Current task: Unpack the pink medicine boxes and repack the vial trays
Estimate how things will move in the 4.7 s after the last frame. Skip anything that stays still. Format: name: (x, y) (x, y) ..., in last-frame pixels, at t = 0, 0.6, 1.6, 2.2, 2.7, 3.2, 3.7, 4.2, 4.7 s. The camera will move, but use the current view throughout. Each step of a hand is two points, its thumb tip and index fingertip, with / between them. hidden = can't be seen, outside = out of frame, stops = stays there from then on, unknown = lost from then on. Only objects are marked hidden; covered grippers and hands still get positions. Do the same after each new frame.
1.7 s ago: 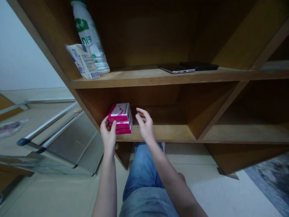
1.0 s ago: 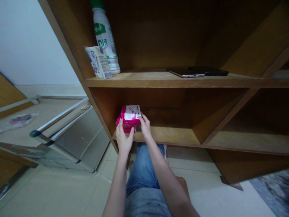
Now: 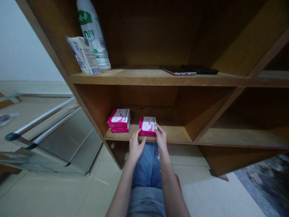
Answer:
left hand: (144, 137)/(141, 130) (145, 131)/(141, 124) (145, 132)/(140, 123) (145, 140)/(143, 132) (143, 145)/(144, 139) (143, 146)/(145, 140) (143, 144)/(138, 137) (143, 146)/(138, 144) (144, 145)/(144, 145)
right hand: (155, 129)/(155, 123) (152, 130)/(154, 123) (152, 133)/(155, 124) (152, 138)/(156, 125) (153, 134)/(156, 127) (158, 135)/(159, 130) (162, 133)/(163, 130) (147, 137)/(145, 136) (146, 134)/(143, 133)

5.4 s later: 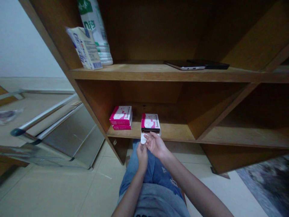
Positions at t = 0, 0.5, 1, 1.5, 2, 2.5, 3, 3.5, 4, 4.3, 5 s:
tray of dark brown vials: (150, 130) (151, 131) (150, 131) (148, 131) (148, 133) (148, 134) (150, 134) (150, 131) (152, 130) (152, 133) (171, 128)
left hand: (146, 143)/(147, 142) (147, 144)/(147, 142) (147, 144)/(147, 144) (147, 141)/(147, 144) (147, 141)/(147, 142) (147, 143)/(147, 143) (149, 143)/(149, 143) (143, 136)/(144, 137) (146, 120)/(147, 116) stops
right hand: (149, 133)/(148, 133) (150, 134)/(148, 135) (147, 139)/(145, 136) (150, 133)/(148, 129) (150, 138)/(147, 135) (149, 140)/(145, 131) (150, 143)/(147, 134) (150, 137)/(146, 128) (152, 138)/(146, 130) (154, 140)/(147, 134) (172, 136)/(167, 125)

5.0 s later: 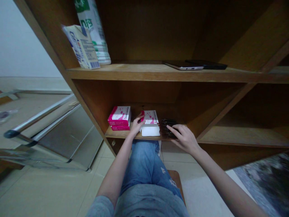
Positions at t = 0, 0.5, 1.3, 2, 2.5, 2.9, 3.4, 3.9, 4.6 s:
folded white paper leaflet: hidden hidden hidden (150, 126) (150, 127) (151, 127) (180, 124) stops
right hand: (171, 136)/(166, 125) (167, 131)/(163, 123) (141, 132)/(142, 127) (144, 143)/(145, 132) (147, 137)/(148, 125) (153, 137)/(152, 130) (187, 126)/(186, 122) (181, 127)/(182, 121) (167, 132)/(176, 140)

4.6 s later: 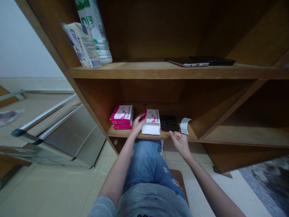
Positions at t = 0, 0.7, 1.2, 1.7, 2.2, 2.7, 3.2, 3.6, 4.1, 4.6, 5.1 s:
pink and white medicine box: (151, 118) (153, 126) stops
pink and white medicine box: (122, 114) (122, 114) (122, 113) (128, 113) (150, 111) stops
left hand: (146, 119)/(145, 113) (121, 121)/(113, 113) (118, 116)/(114, 111) (125, 116)/(125, 114) (147, 115)/(144, 109) (150, 116)/(146, 111) (147, 116)/(145, 110) stops
right hand: (170, 131)/(179, 140) (145, 130)/(153, 136) (128, 115)/(129, 112) unknown

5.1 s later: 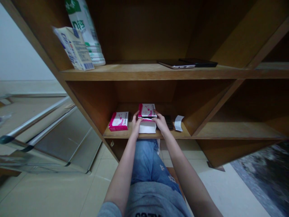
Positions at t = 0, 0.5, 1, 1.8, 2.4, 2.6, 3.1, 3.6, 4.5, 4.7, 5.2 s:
tray of dark brown vials: hidden (147, 119) (147, 119) (146, 118) (145, 119) (145, 119) (146, 121) (145, 121) (146, 123) (146, 124) (147, 125)
left hand: (141, 119)/(139, 111) (142, 125)/(139, 110) (141, 123)/(139, 113) (137, 121)/(138, 114) (139, 124)/(137, 113) (139, 123)/(137, 113) (139, 118)/(137, 112) stops
right hand: (153, 118)/(152, 110) (152, 122)/(151, 112) (153, 122)/(155, 113) (151, 121)/(150, 119) (149, 118)/(148, 118) (149, 119)/(148, 119) (150, 124)/(148, 123) (148, 124)/(146, 117) (148, 129)/(144, 121) (148, 132)/(143, 123) (148, 132)/(141, 126)

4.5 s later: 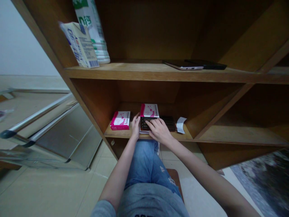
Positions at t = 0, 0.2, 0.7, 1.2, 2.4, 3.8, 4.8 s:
tray of dark brown vials: (148, 124) (148, 125) (149, 126) (149, 130) (168, 118) stops
right hand: (151, 130)/(146, 122) (150, 132)/(145, 124) (149, 133)/(143, 127) (151, 140)/(146, 132) (173, 124)/(168, 117) (164, 126)/(161, 120) (141, 123)/(145, 120)

